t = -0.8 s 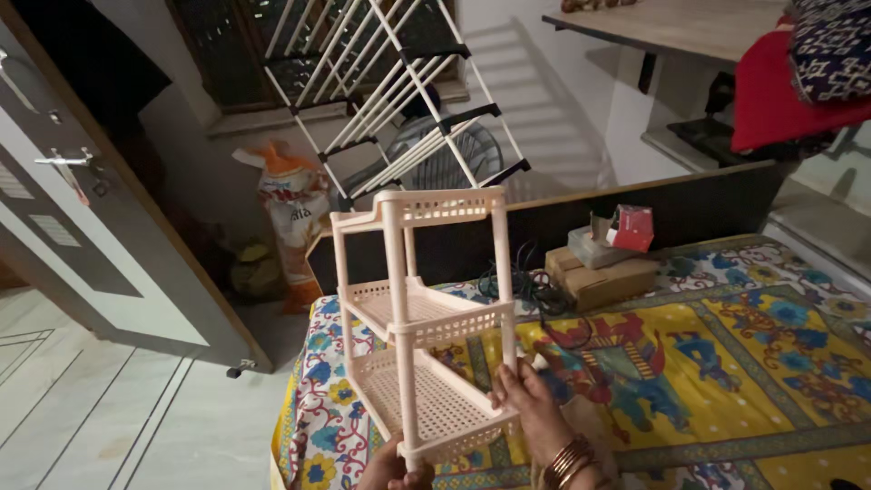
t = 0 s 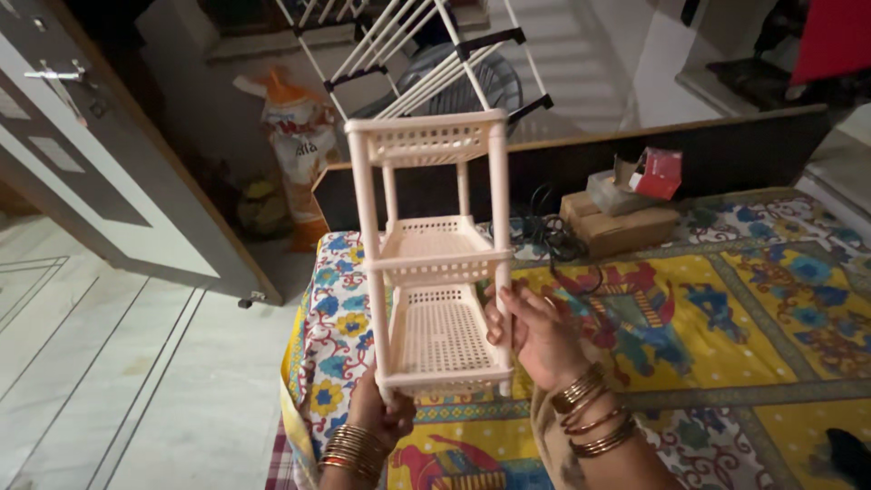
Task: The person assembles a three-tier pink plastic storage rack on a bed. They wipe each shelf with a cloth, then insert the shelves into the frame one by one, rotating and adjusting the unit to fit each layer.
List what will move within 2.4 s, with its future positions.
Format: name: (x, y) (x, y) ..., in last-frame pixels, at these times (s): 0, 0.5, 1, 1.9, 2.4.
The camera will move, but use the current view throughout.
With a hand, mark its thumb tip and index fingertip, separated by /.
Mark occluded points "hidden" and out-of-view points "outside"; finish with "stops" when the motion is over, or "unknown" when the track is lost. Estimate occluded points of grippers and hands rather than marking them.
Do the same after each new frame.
pink three-tier plastic rack: (435, 259) (480, 240) (507, 243) (511, 238) (522, 235)
left hand: (375, 354)/(402, 381) (432, 328)/(396, 325) (456, 328)/(448, 317) (455, 328)/(449, 320) (454, 320)/(444, 311)
right hand: (507, 292)/(494, 295) (519, 278)/(513, 313) (547, 271)/(539, 319) (533, 288)/(538, 322) (525, 282)/(536, 323)

